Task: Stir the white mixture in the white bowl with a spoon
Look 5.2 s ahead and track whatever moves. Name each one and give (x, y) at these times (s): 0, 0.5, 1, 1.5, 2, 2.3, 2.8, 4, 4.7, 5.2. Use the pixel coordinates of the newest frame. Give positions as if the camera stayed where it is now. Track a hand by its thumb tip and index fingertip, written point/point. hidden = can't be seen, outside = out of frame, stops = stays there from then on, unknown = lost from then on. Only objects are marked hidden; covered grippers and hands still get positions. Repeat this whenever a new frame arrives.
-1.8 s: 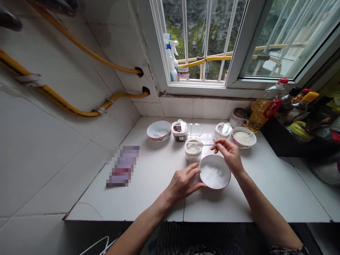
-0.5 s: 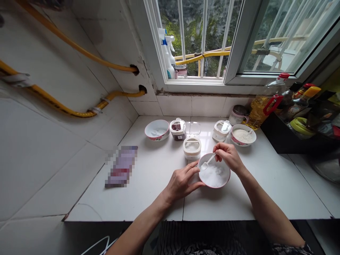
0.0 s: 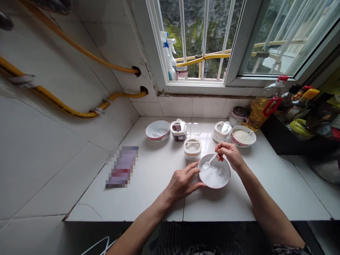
small white plastic spoon: (211, 160) (201, 144) (212, 159) (210, 164) (212, 162) (209, 153) (201, 146) (210, 164) (212, 164) (213, 163)
right hand: (218, 151)/(216, 152) (212, 146)/(209, 145) (219, 152)/(215, 155) (215, 157)/(212, 160) (218, 152)/(216, 153) (216, 146)/(215, 147) (212, 149)/(207, 150) (213, 159)/(210, 163) (217, 156)/(214, 159) (218, 157)/(215, 161)

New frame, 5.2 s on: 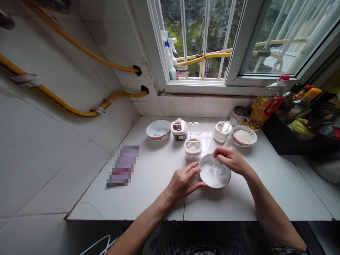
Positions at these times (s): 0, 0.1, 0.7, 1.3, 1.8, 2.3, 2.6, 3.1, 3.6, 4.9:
small white plastic spoon: (214, 163) (212, 167) (216, 162) (202, 143) (212, 149) (210, 164) (214, 159) stops
right hand: (219, 157)/(216, 160) (218, 159)/(214, 163) (220, 153)/(218, 156) (214, 145)/(212, 144) (220, 145)/(218, 146) (217, 157)/(212, 161) (219, 153)/(216, 156) (219, 153)/(216, 157) (218, 152)/(216, 154) (218, 155)/(215, 158)

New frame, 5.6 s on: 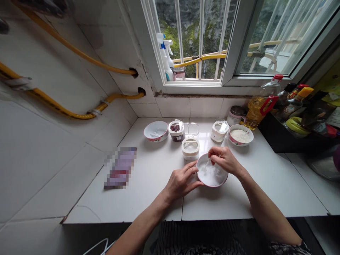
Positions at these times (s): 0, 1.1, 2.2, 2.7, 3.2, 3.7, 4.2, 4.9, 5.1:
small white plastic spoon: (208, 163) (205, 142) (207, 161) (206, 161) (206, 162) (209, 158) (201, 144) (207, 162) (207, 161)
right hand: (214, 157)/(211, 160) (214, 142)/(213, 142) (214, 153)/(212, 155) (213, 155)/(210, 157) (212, 156)/(209, 158) (216, 150)/(214, 151) (211, 146)/(209, 146) (212, 156)/(209, 159) (214, 155)/(211, 157)

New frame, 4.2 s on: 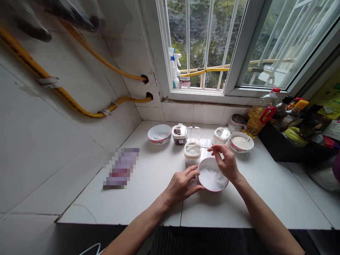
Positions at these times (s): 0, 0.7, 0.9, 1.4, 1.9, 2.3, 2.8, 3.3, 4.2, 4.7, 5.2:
small white plastic spoon: (203, 147) (208, 166) (209, 165) (207, 167) (209, 167) (208, 156) (202, 150) (207, 164) (209, 163) (202, 149) (210, 161)
right hand: (213, 150)/(211, 150) (213, 161)/(210, 163) (215, 159)/(212, 161) (213, 162)/(210, 164) (216, 158)/(214, 159) (216, 150)/(216, 151) (214, 153)/(209, 155) (213, 160)/(209, 163) (217, 156)/(215, 156) (212, 151)/(210, 151) (217, 157)/(214, 159)

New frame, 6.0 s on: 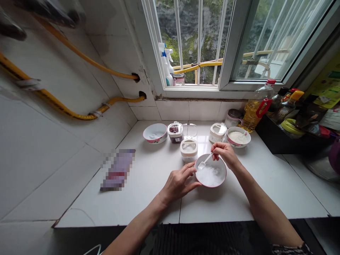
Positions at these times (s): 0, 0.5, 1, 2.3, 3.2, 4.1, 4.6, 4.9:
small white plastic spoon: (206, 160) (204, 147) (203, 148) (204, 162) (201, 144) (206, 159) (204, 163) (206, 160)
right hand: (214, 152)/(211, 153) (213, 144)/(212, 144) (212, 148)/(209, 150) (210, 156)/(207, 159) (210, 144)/(209, 144) (212, 154)/(209, 157) (211, 157)/(208, 160) (213, 153)/(210, 155)

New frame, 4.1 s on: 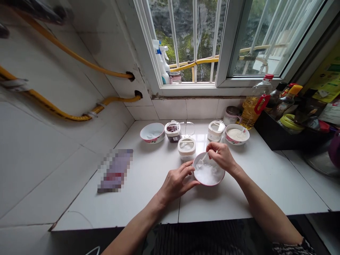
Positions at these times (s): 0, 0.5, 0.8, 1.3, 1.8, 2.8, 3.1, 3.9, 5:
small white plastic spoon: (205, 157) (202, 161) (204, 158) (206, 157) (207, 155) (206, 152) (203, 164) (202, 164) (194, 148)
right hand: (210, 152)/(207, 155) (209, 155)/(206, 158) (211, 151)/(208, 153) (212, 149)/(210, 151) (213, 148)/(211, 148) (214, 146)/(211, 148) (208, 156)/(206, 160) (208, 155)/(206, 159) (205, 148)/(199, 149)

